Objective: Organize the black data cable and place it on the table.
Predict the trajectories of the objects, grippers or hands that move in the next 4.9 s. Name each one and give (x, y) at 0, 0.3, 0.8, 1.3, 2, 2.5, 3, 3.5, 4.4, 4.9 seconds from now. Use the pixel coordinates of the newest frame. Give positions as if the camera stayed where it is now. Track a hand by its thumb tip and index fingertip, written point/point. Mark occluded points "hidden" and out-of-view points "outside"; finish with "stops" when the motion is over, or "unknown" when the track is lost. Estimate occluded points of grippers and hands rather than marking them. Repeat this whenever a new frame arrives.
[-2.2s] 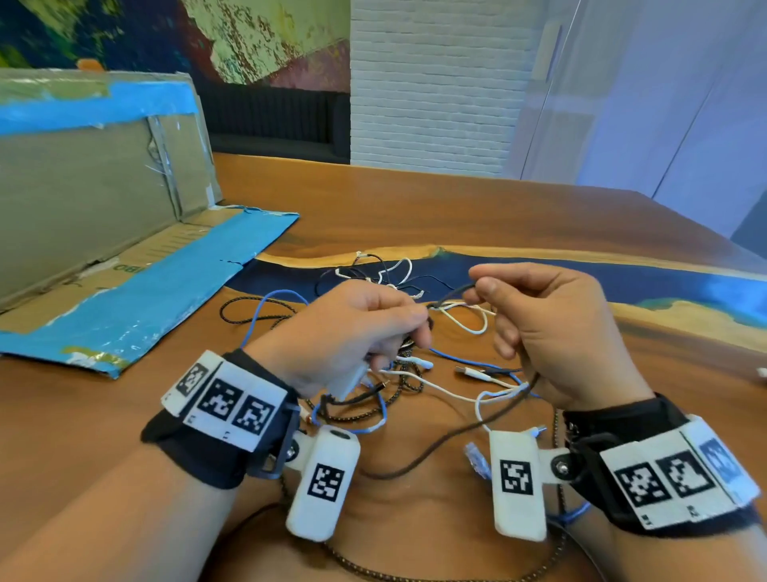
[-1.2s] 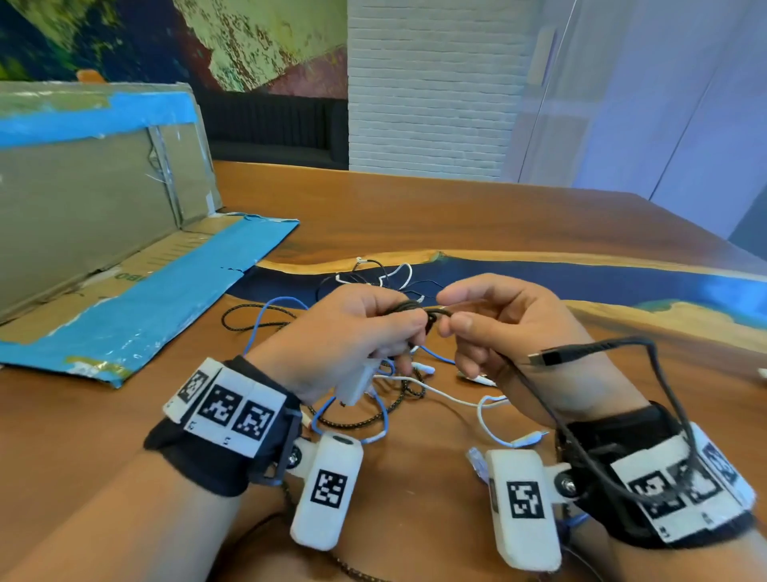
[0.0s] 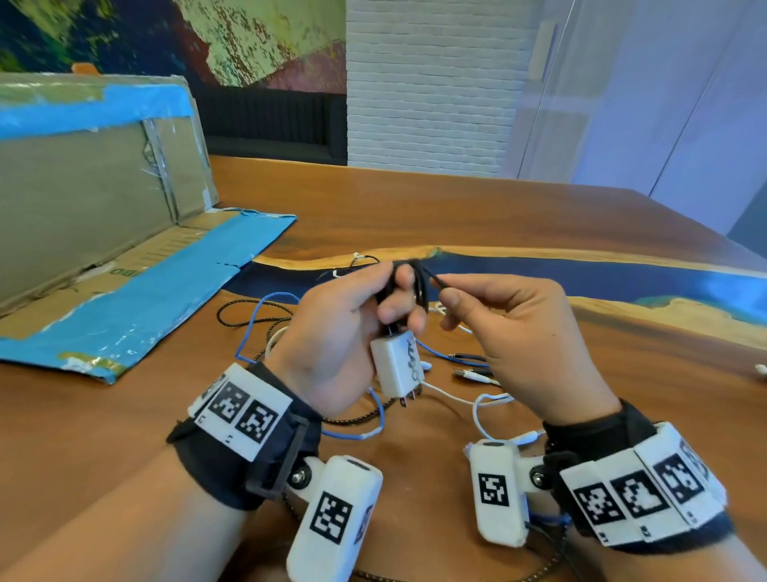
black data cable with white charger plug: (410, 284) (382, 290) (423, 333) (413, 318) (419, 313) (419, 307) (420, 297) (419, 310) (422, 308) (416, 295)
left hand: (388, 261)/(410, 288) (377, 263)/(400, 275) (423, 293)/(395, 348) (400, 273)/(392, 331) (406, 294)/(419, 318) (403, 293)/(411, 315) (397, 285)/(403, 315) (396, 283)/(406, 316) (397, 276)/(410, 307) (408, 291)/(426, 305)
right hand: (448, 295)/(437, 280) (410, 354)/(400, 357) (457, 305)/(452, 295) (434, 325)/(404, 319) (426, 321)/(405, 330) (426, 324)/(412, 312) (442, 305)/(458, 273) (442, 312)/(434, 303) (427, 316)/(416, 312) (431, 305)/(415, 313)

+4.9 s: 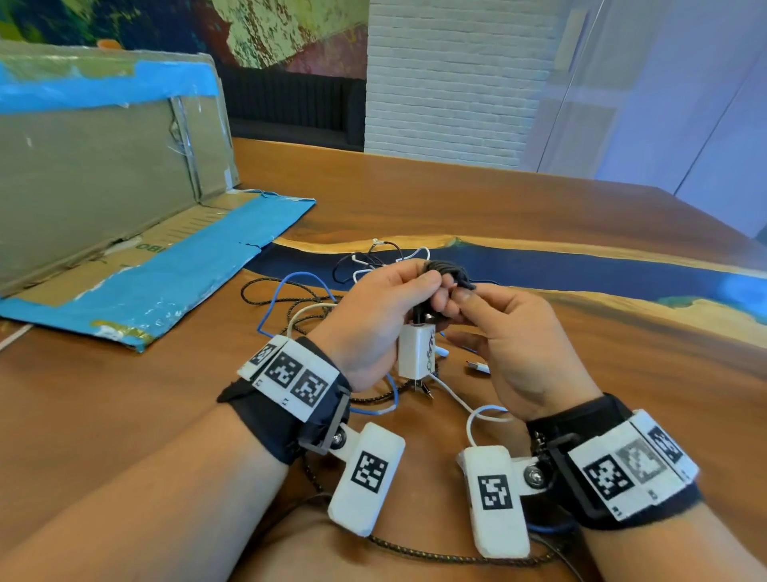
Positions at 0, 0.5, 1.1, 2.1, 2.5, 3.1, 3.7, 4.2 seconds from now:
black data cable with white charger plug: (441, 280) (459, 274) (459, 277) (456, 269) (449, 265) (451, 283) (435, 261) (443, 264)
left hand: (434, 276)/(451, 290) (439, 267)/(464, 274) (443, 278)/(463, 279) (439, 272)/(454, 272) (429, 273)/(448, 271) (435, 282)/(449, 283) (416, 262)/(426, 274) (426, 266)/(436, 272)
right hand: (455, 291)/(439, 297) (470, 286)/(461, 295) (463, 286)/(458, 267) (467, 283)/(456, 283) (462, 289)/(442, 272) (450, 300)/(448, 285) (465, 286)/(458, 261) (456, 297)/(447, 274)

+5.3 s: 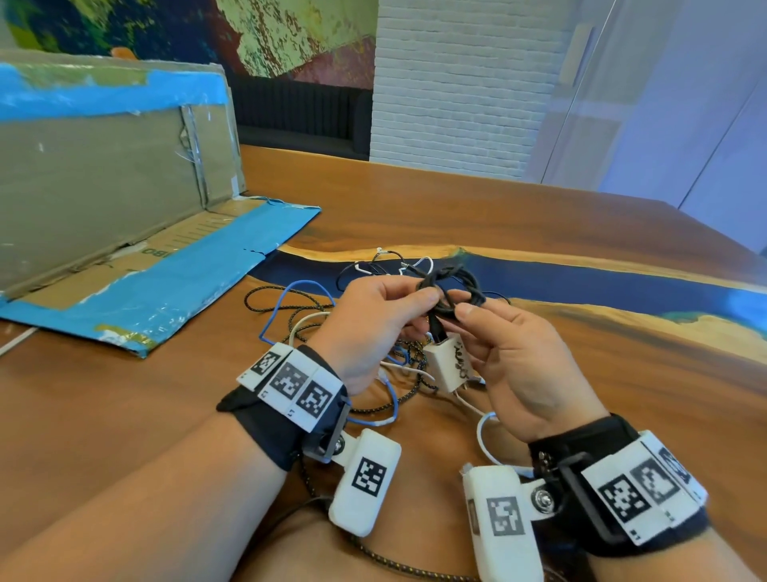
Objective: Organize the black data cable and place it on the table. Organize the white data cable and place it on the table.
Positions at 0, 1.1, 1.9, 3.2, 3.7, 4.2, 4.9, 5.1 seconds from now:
black data cable with white charger plug: (451, 294) (469, 324) (464, 301) (714, 321) outside outside stops
white data cable: hidden hidden hidden (470, 316) (470, 316) (470, 316) (470, 316) (486, 308)
left hand: (432, 293)/(447, 297) (453, 331)/(465, 341) (438, 296)/(461, 306) unknown
right hand: (461, 311)/(448, 297) (449, 344)/(467, 356) (449, 320)/(451, 297) (704, 312)/(734, 347) outside (749, 341)/(754, 346) (397, 385)/(398, 345) (397, 342)/(411, 356)

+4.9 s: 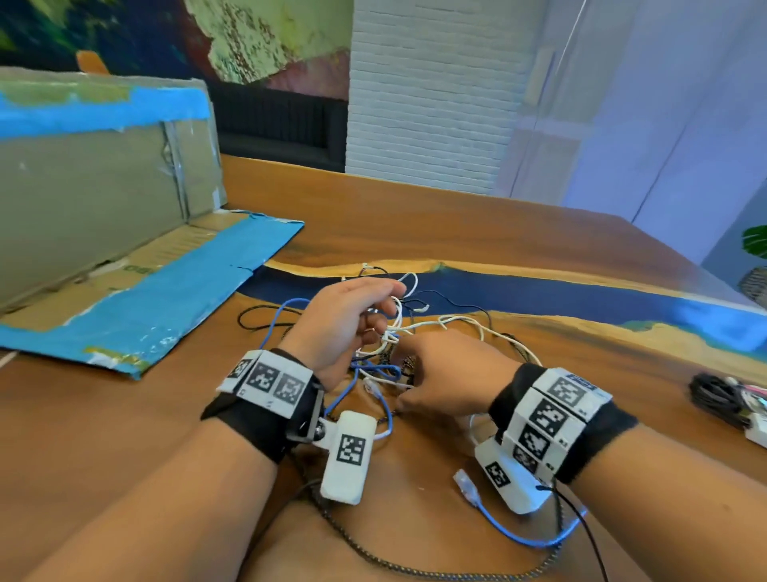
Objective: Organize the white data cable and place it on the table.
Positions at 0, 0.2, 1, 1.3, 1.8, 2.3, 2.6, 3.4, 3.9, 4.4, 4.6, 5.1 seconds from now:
white data cable: (449, 322) (467, 321) (403, 315) (445, 255) (395, 273) (425, 324) (421, 332) (419, 289) (405, 304) (409, 302) (406, 308) (399, 283)
blue ethernet cable: (374, 384) (374, 384) (374, 231) (404, 287) (402, 393) stops
left hand: (385, 285)/(403, 293) (388, 289)/(406, 297) (356, 283)/(375, 271) (371, 302)/(391, 300) (391, 269)/(400, 280) (409, 278)/(414, 305) (426, 325)/(425, 337) (378, 295)/(389, 310) (391, 291)/(417, 319) (402, 293)/(418, 323) (408, 295)/(421, 324) (399, 279)/(425, 282)
right hand: (391, 399)/(390, 361) (390, 358)/(403, 370) (420, 345)/(412, 320) (461, 237)/(459, 258) (428, 268)/(413, 285) (452, 321)/(430, 322) (454, 315)/(431, 331) (464, 318)/(461, 320) (467, 310)/(443, 315) (479, 298)/(440, 318) (457, 315)/(438, 328) (419, 353)/(410, 321)

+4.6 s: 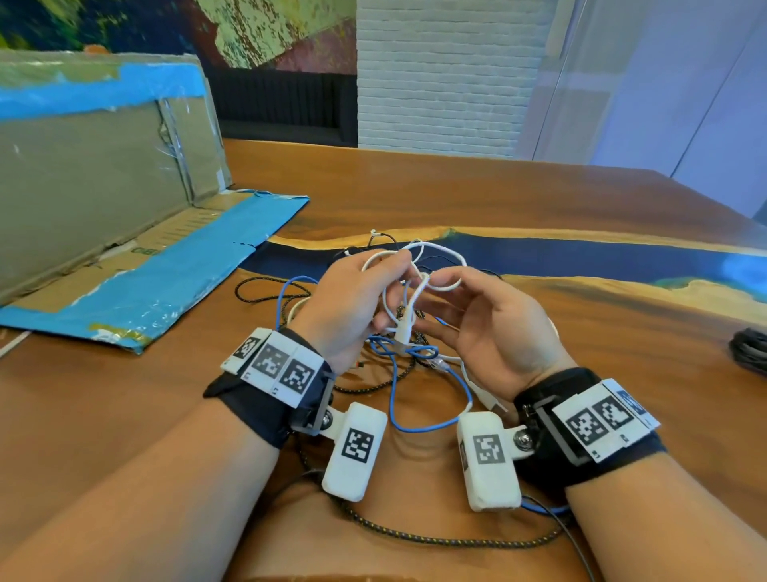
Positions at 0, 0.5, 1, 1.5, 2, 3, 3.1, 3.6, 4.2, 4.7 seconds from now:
white data cable: (413, 276) (404, 251) (378, 283) (433, 282) (445, 293) (436, 263) (429, 237) (383, 288) (375, 303) (395, 305)
left hand: (402, 253)/(417, 282) (389, 234)/(418, 236) (304, 217)/(327, 212) (415, 269)/(437, 270) (409, 299)/(431, 291) (331, 220)/(355, 244) (324, 212)/(345, 237) (320, 199)/(341, 183) (342, 225)/(355, 222) (392, 253)/(412, 269)
right hand: (456, 272)/(435, 287) (417, 314)/(408, 282) (524, 254)/(521, 251) (432, 280)/(422, 261) (448, 279)/(440, 273) (487, 253)/(483, 265) (494, 253)/(479, 260) (418, 326)/(398, 321) (406, 338)/(390, 341) (413, 332)/(385, 318)

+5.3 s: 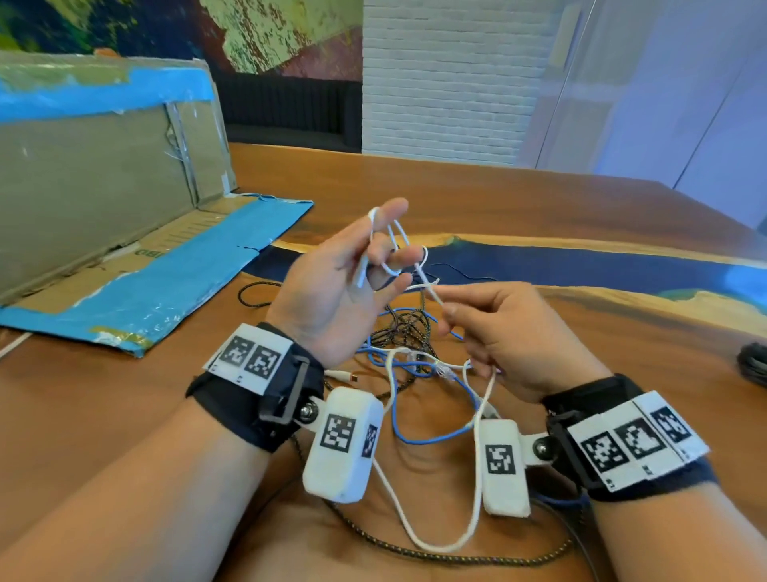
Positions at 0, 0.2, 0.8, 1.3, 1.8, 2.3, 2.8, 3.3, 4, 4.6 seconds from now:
white data cable: (401, 258) (399, 288) (429, 291) (399, 287) (427, 281) (416, 279) (408, 276) (422, 301) (438, 306) (437, 299)
left hand: (369, 223)/(407, 211) (397, 247)/(423, 254) (411, 256)/(419, 293) (402, 255)/(424, 268) (424, 273)/(422, 307) (394, 240)/(423, 281) (407, 251)/(437, 257) (420, 290)/(436, 331) (423, 267)/(418, 313) (421, 266)/(418, 306)
right hand: (446, 308)/(426, 295) (402, 332)/(398, 353) (458, 283)/(455, 284) (415, 322)/(407, 310) (482, 281)/(468, 251) (490, 270)/(478, 254) (418, 316)/(411, 329) (468, 280)/(450, 271) (447, 284)/(440, 310) (451, 290)/(457, 303)

